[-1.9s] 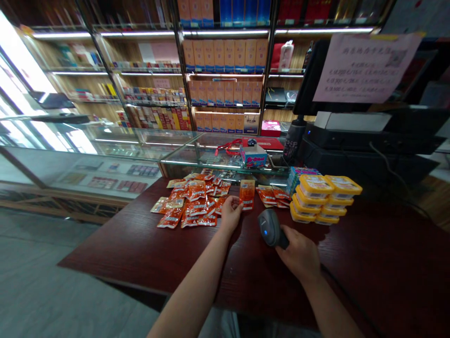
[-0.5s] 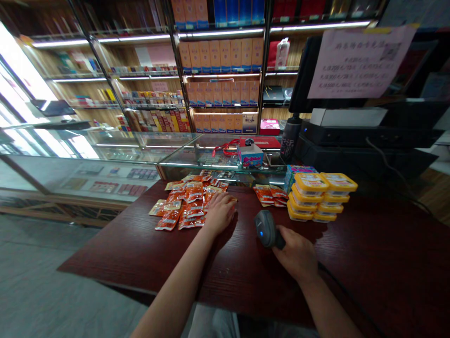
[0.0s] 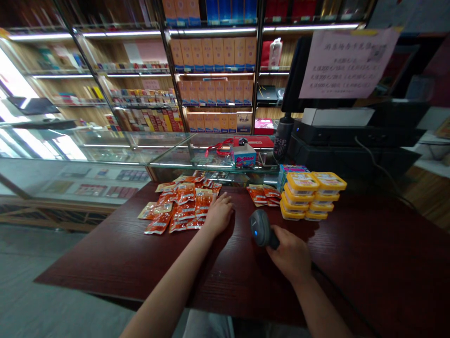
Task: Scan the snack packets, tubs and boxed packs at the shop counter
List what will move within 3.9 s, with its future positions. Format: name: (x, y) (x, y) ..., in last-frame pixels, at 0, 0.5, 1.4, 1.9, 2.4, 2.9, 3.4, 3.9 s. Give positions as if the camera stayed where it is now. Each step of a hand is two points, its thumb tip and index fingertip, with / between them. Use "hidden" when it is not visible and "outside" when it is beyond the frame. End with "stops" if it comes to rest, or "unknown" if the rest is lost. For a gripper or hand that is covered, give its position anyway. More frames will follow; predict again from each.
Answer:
gray handheld barcode scanner: (262, 229) (261, 229) (265, 217) (266, 210) (262, 227) stops
orange snack packet: (257, 194) (256, 193) (241, 196) (242, 196) (240, 199) (216, 185) (216, 189) hidden
left hand: (231, 210)/(236, 208) (256, 199)/(252, 203) (242, 210)/(236, 213) (243, 210)/(236, 214) (242, 209)/(236, 211) (217, 192)/(215, 188) (211, 189)/(215, 188) (226, 189)/(228, 189)

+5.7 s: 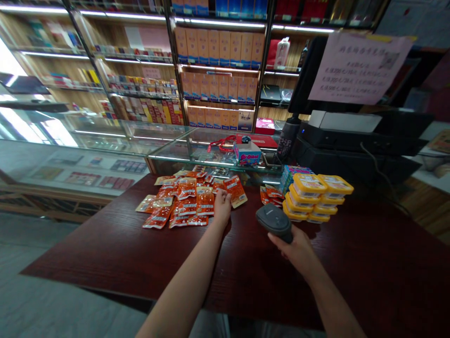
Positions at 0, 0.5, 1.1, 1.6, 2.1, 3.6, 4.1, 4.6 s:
gray handheld barcode scanner: hidden (268, 228) (266, 228) (266, 229) (269, 227) (269, 218) (265, 216) (263, 239)
orange snack packet: (235, 192) (239, 193) (219, 187) (220, 188) hidden hidden hidden hidden
orange snack packet: hidden (271, 195) (271, 195) (271, 195) (271, 195) (247, 191) (247, 192) (241, 185)
left hand: (231, 194)/(228, 197) (234, 197)/(233, 198) (204, 182)/(204, 181) (207, 184)/(208, 183) (240, 187)/(242, 186) (246, 207)/(245, 206) (246, 207)/(247, 207) (239, 196)/(236, 197)

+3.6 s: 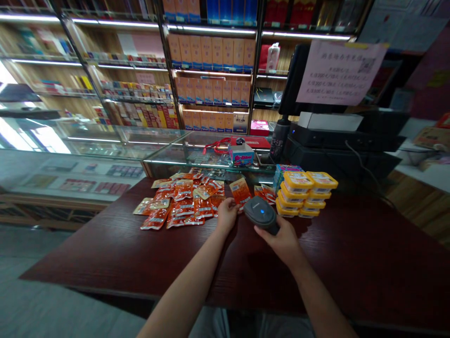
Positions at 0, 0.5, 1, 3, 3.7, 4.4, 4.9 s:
gray handheld barcode scanner: (261, 214) (257, 213) (256, 235) (253, 232) (260, 218) (261, 213) (254, 231)
orange snack packet: hidden hidden (265, 195) hidden (237, 198) (235, 199) (227, 192)
left hand: (241, 206)/(240, 205) (240, 206)/(241, 205) (233, 195)/(230, 196) unknown
right hand: (258, 227)/(259, 216) (255, 226)/(255, 216) (269, 242)/(263, 230) (265, 242)/(262, 232) (261, 233)/(261, 220) (256, 226)/(259, 224) (266, 240)/(262, 227)

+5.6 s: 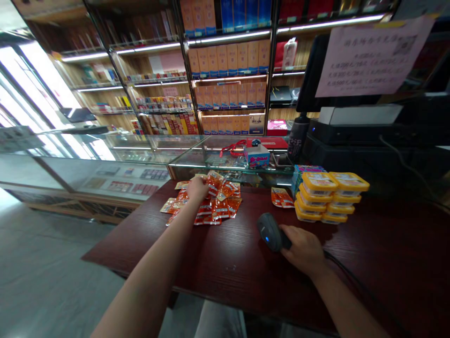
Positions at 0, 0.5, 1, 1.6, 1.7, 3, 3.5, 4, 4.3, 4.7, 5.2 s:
gray handheld barcode scanner: (271, 232) (272, 230) (272, 230) (270, 229) (271, 230) (278, 210) (275, 213) (272, 230) stops
orange snack packet: (281, 197) (281, 197) (281, 197) (283, 195) (283, 195) (253, 193) (253, 193) (248, 189) (216, 182) (203, 178) hidden
left hand: (207, 187)/(208, 184) (224, 191)/(226, 188) (231, 189)/(231, 187) (277, 197)/(277, 195) (280, 198)/(276, 195) (254, 204)/(252, 206) (255, 204)/(252, 205) (238, 189)/(239, 192) (211, 179)/(211, 181) (208, 182)/(207, 182) (231, 183)/(230, 181)
right hand: (284, 243)/(278, 229) (284, 240)/(279, 228) (285, 241)/(279, 228) (284, 241)/(281, 232) (284, 240)/(281, 232) (275, 224)/(275, 214) (277, 228)/(277, 219) (285, 240)/(280, 229) stops

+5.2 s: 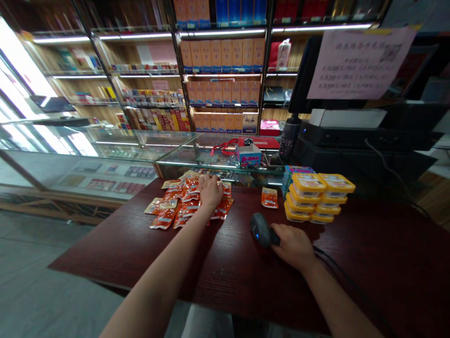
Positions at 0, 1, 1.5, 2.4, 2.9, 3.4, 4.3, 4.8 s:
gray handheld barcode scanner: (262, 230) (265, 230) (276, 214) (266, 230) (266, 230) (265, 231) (265, 227) (291, 237)
orange snack packet: (269, 197) (267, 194) (249, 196) (246, 194) (196, 174) (188, 179) hidden hidden
left hand: (221, 184)/(220, 182) (265, 204)/(257, 199) (253, 203)/(250, 194) (251, 202)/(248, 195) (203, 181)/(199, 177) (191, 183)/(183, 183) (231, 189)/(229, 183) (295, 192)/(303, 181)
right hand: (274, 240)/(271, 231) (277, 240)/(276, 235) (275, 227)/(274, 218) (278, 241)/(275, 232) (278, 241)/(274, 233) (277, 241)/(274, 233) (276, 238)/(275, 232) (304, 253)/(305, 249)

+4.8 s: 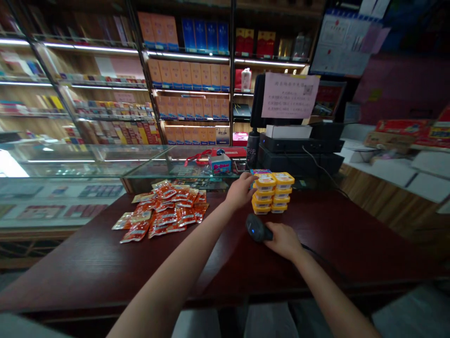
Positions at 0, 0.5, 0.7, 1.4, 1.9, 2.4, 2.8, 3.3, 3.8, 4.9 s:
gray handheld barcode scanner: (256, 228) (265, 230) (267, 229) (260, 225) (259, 224) (254, 229) (257, 230) (256, 228) (256, 229) (252, 225)
yellow plastic tub: (264, 180) (265, 180) (249, 182) (234, 205) (229, 206) (223, 204) (211, 195) stops
yellow plastic tub: (264, 192) (264, 192) (264, 192) (264, 192) (264, 192) (264, 192) (264, 192) (264, 192) (263, 191) (223, 205)
left hand: (254, 190)/(259, 181) (256, 186)/(260, 181) (239, 190)/(243, 185) (229, 212)/(230, 210) (222, 212)/(226, 207) (234, 217)/(236, 209) (223, 207)/(223, 197) (232, 198)/(235, 189) (255, 198)/(258, 195) (219, 212)/(221, 210)
right hand: (266, 238)/(267, 235) (274, 242)/(274, 237) (272, 243)/(274, 235) (259, 240)/(259, 230) (260, 235)/(262, 230) (265, 239)/(262, 230) (266, 238)/(264, 231) (266, 237)/(264, 230) (267, 238)/(265, 232) (252, 239)/(251, 229)

